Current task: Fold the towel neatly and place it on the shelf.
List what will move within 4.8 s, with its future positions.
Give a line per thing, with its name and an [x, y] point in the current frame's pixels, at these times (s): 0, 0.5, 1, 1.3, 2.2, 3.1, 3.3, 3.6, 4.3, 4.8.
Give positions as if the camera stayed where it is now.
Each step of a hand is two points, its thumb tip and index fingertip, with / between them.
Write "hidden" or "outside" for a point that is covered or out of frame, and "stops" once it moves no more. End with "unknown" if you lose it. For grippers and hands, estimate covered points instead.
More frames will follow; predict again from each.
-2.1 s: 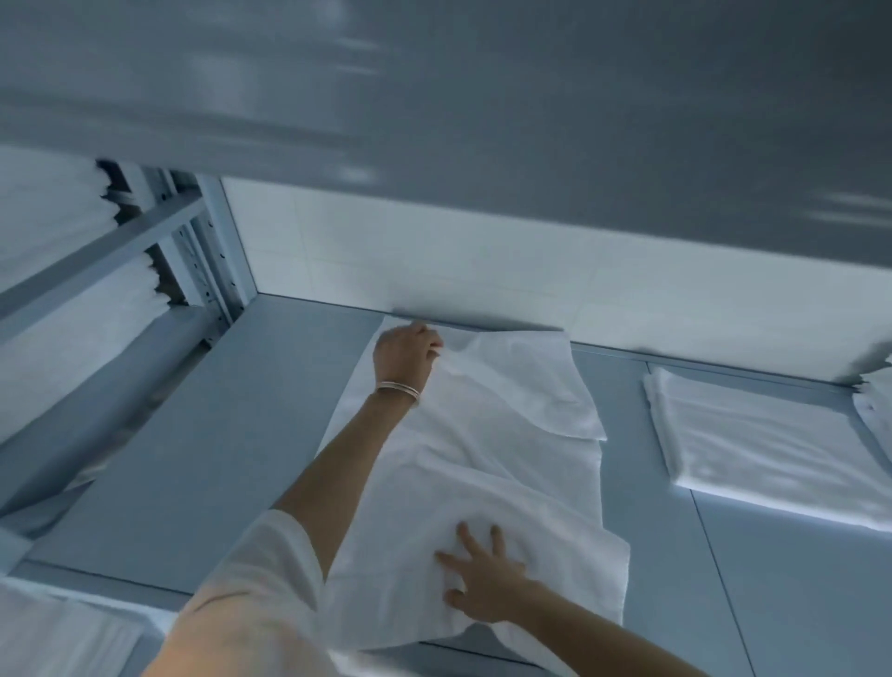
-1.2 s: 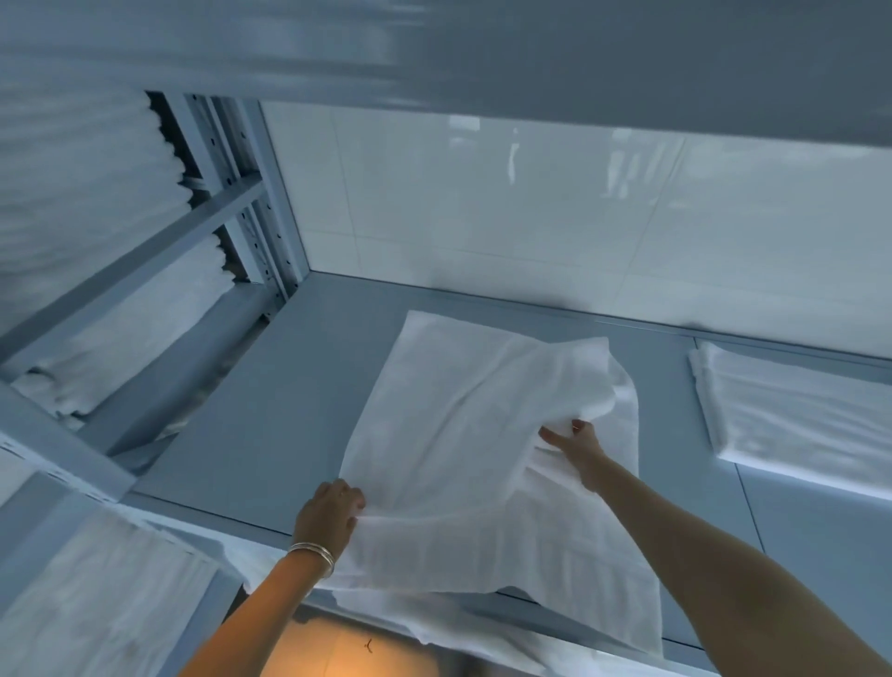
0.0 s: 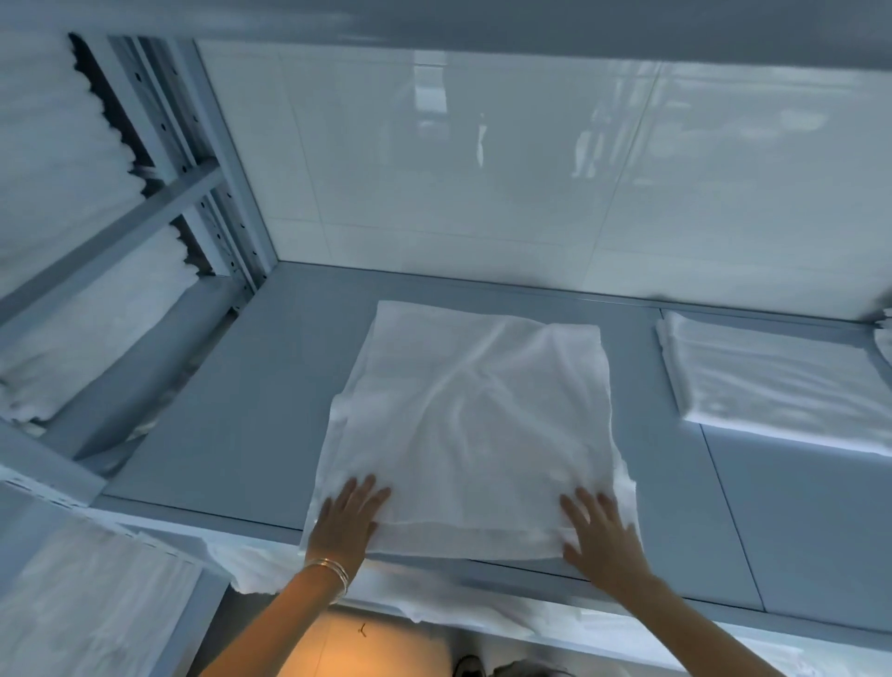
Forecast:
white towel: [481, 433] [490, 407] [490, 427] [492, 428] [495, 425] [451, 439] [447, 439] [467, 441] [499, 419] [487, 407]
left hand: [364, 566]/[384, 504] [363, 457]/[373, 452] [341, 550]/[355, 527] [360, 558]/[356, 542] [350, 487]/[343, 481] [438, 530]/[396, 483] [381, 586]/[389, 480] [426, 484]/[404, 434] [410, 482]/[406, 444] [438, 496]/[433, 441]
right hand: [575, 608]/[569, 533] [629, 463]/[622, 459] [617, 587]/[621, 540] [630, 598]/[619, 548] [522, 574]/[516, 522] [490, 519]/[476, 508] [523, 473]/[513, 443] [555, 478]/[552, 469] [576, 567]/[564, 500] [603, 521]/[602, 498]

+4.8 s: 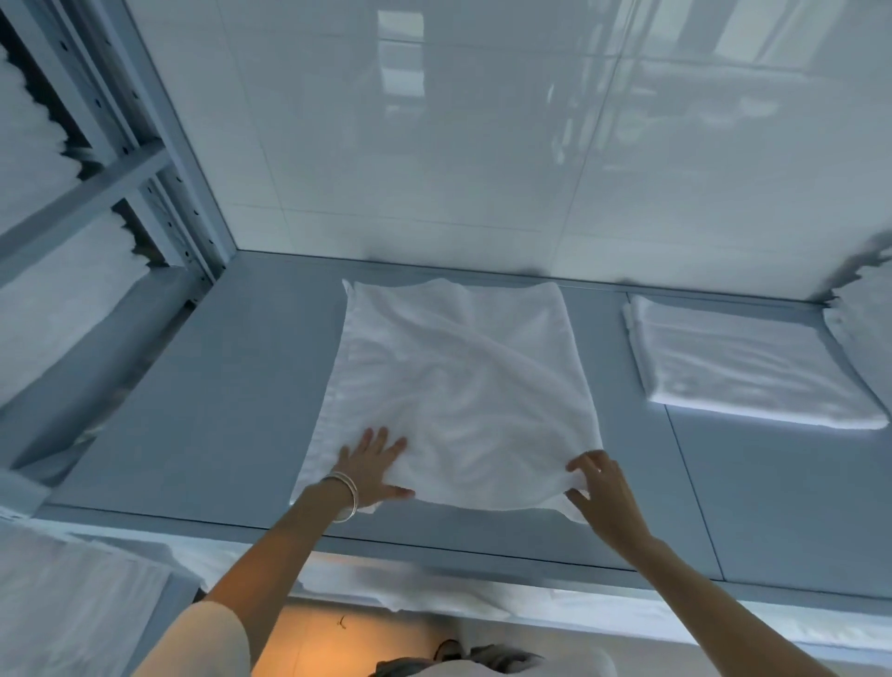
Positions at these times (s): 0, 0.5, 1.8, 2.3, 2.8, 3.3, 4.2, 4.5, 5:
white towel: [457, 395] [462, 390] [474, 414] [469, 417] [449, 405] [406, 412] [426, 428] [441, 408] [453, 408]
left hand: [409, 487]/[403, 432] [394, 443]/[390, 432] [300, 518]/[330, 498] [274, 523]/[301, 509] [433, 492]/[412, 461] [358, 454]/[348, 433] [449, 517]/[430, 471] [411, 424]/[424, 406] [436, 545]/[404, 473]
right hand: [573, 503]/[571, 481] [559, 532]/[544, 500] [603, 548]/[567, 515] [644, 593]/[562, 509] [501, 544]/[489, 522] [485, 484]/[467, 476] [519, 457]/[509, 433] [498, 493]/[490, 483] [575, 474]/[551, 444]

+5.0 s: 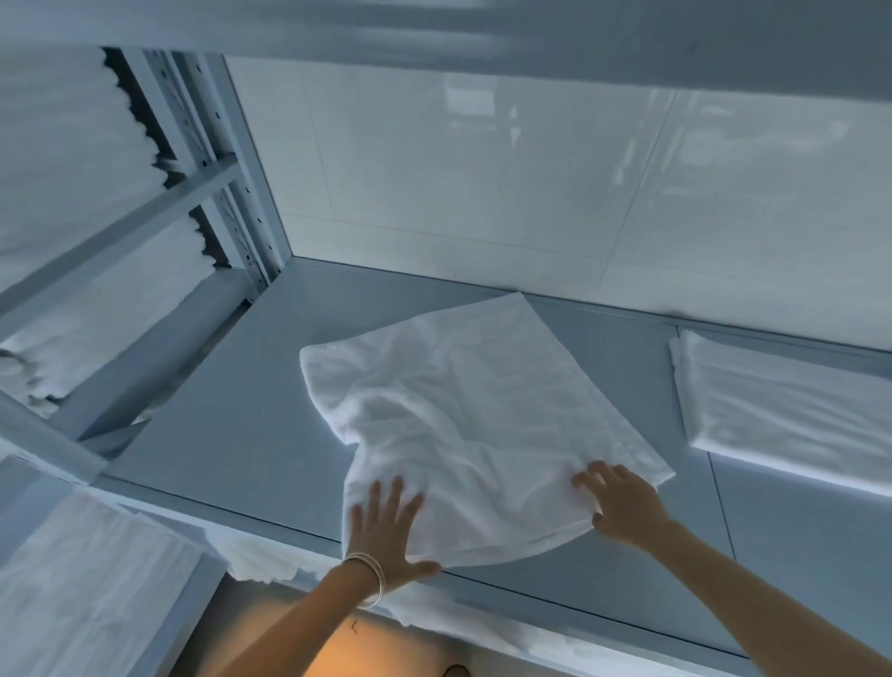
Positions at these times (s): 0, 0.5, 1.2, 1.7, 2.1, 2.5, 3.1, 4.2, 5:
white towel: [477, 430] [534, 446] [522, 432] [521, 432] [522, 436] [521, 442] [512, 449] [506, 455] [456, 440]
left hand: [444, 568]/[421, 490] [415, 502]/[425, 445] [344, 487]/[361, 456] [331, 522]/[360, 489] [325, 536]/[362, 492] [319, 490]/[350, 462] [493, 534]/[501, 485] [448, 509]/[460, 447] [505, 551]/[472, 514]
right hand: [599, 515]/[576, 479] [618, 648]/[608, 575] [614, 590]/[606, 563] [637, 512]/[653, 509] [676, 522]/[673, 509] [644, 572]/[639, 525] [650, 451]/[643, 425] [670, 653]/[673, 598] [481, 472]/[487, 446]

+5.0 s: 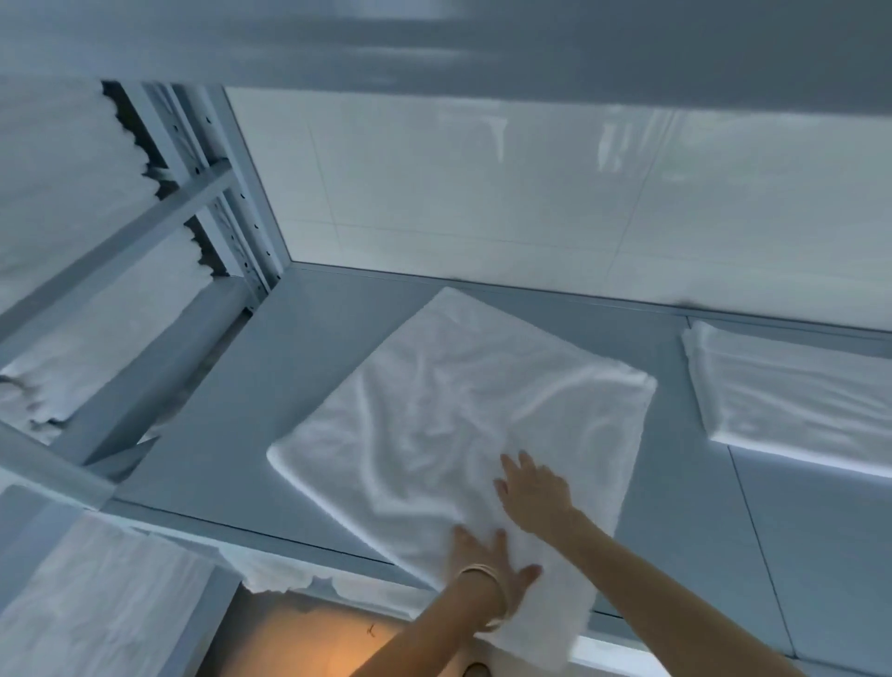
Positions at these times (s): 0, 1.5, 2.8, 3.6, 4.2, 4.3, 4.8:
white towel: [474, 447] [536, 492] [513, 445] [522, 447] [540, 512] [549, 540] [554, 560]
left hand: [532, 560]/[495, 521] [530, 477]/[536, 439] [430, 510]/[427, 468] [432, 572]/[439, 537] [365, 522]/[348, 553] [367, 519]/[368, 549] [368, 543]/[368, 526]
right hand: [502, 478]/[505, 451] [542, 477]/[537, 440] [635, 539]/[644, 514] outside/[613, 618] [694, 585]/[715, 596] [709, 627]/[716, 600] [762, 588]/[783, 573]

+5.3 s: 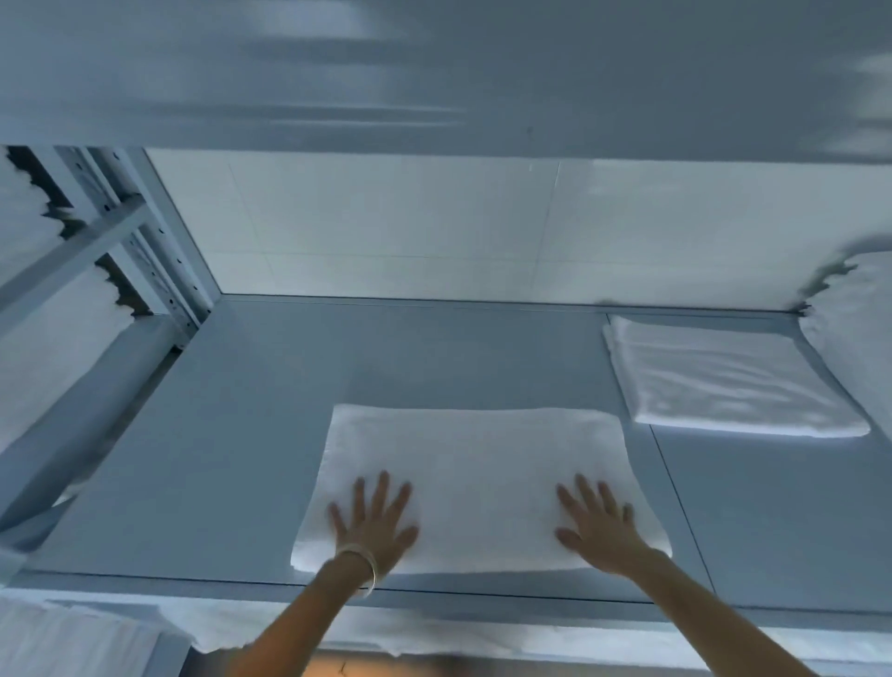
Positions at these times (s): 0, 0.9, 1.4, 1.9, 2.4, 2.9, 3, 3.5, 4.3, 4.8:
white towel: [477, 489] [471, 484] [472, 489] [467, 485] [459, 477] [425, 505] [413, 505] [435, 510] [431, 501] [353, 501]
left hand: [420, 516]/[401, 476] [395, 533]/[389, 490] [318, 530]/[328, 513] [303, 405]/[291, 396] [417, 600]/[407, 514] [329, 531]/[318, 467] [303, 570]/[314, 511] [380, 527]/[367, 477] [376, 524]/[344, 503] [294, 529]/[272, 525]
right hand: [552, 524]/[561, 479] [560, 516]/[572, 474] [614, 529]/[606, 518] [620, 378]/[609, 366] [553, 569]/[544, 490] [420, 581]/[436, 580] [407, 577]/[411, 551] [478, 560]/[464, 515] [441, 565]/[446, 491] [363, 551]/[368, 482]

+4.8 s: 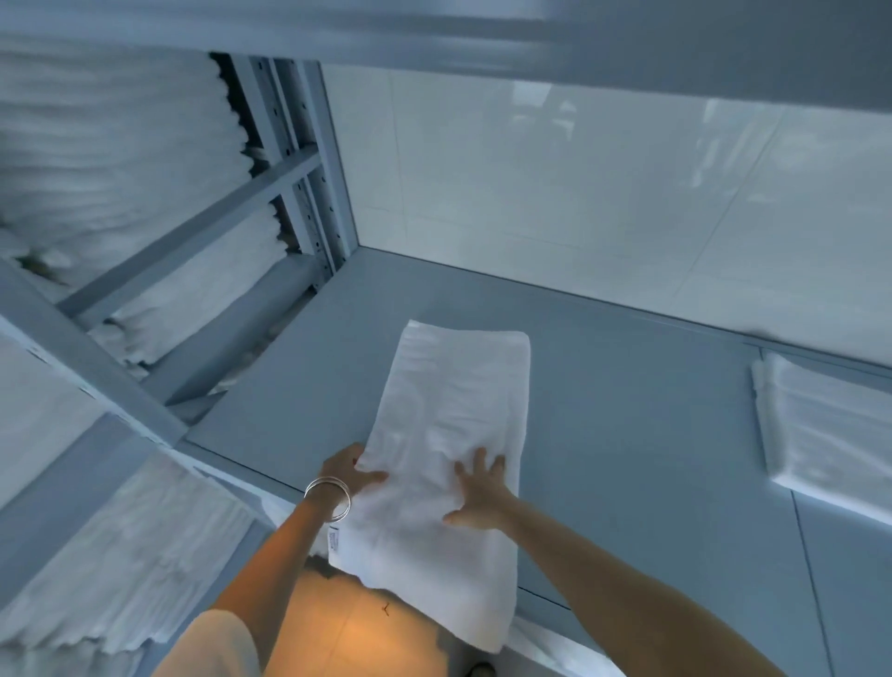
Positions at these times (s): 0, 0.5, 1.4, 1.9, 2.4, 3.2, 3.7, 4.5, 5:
white towel: [443, 468] [441, 467] [555, 476] [545, 477] [561, 474] [606, 578] [569, 519] [577, 506] [592, 517]
left hand: [387, 476]/[369, 466] [382, 455]/[369, 444] [580, 542]/[600, 514] outside/[529, 557] [492, 594]/[520, 561] [416, 521]/[406, 508] [509, 525]/[467, 462] [557, 585]/[534, 550] [533, 508]/[548, 457]
right hand: [445, 517]/[460, 455] [476, 465]/[479, 450] [737, 583]/[714, 531] [605, 633]/[564, 570] [696, 551]/[685, 525] [832, 565]/[821, 551] [638, 548]/[646, 502] [641, 510]/[626, 471] [649, 573]/[649, 495]

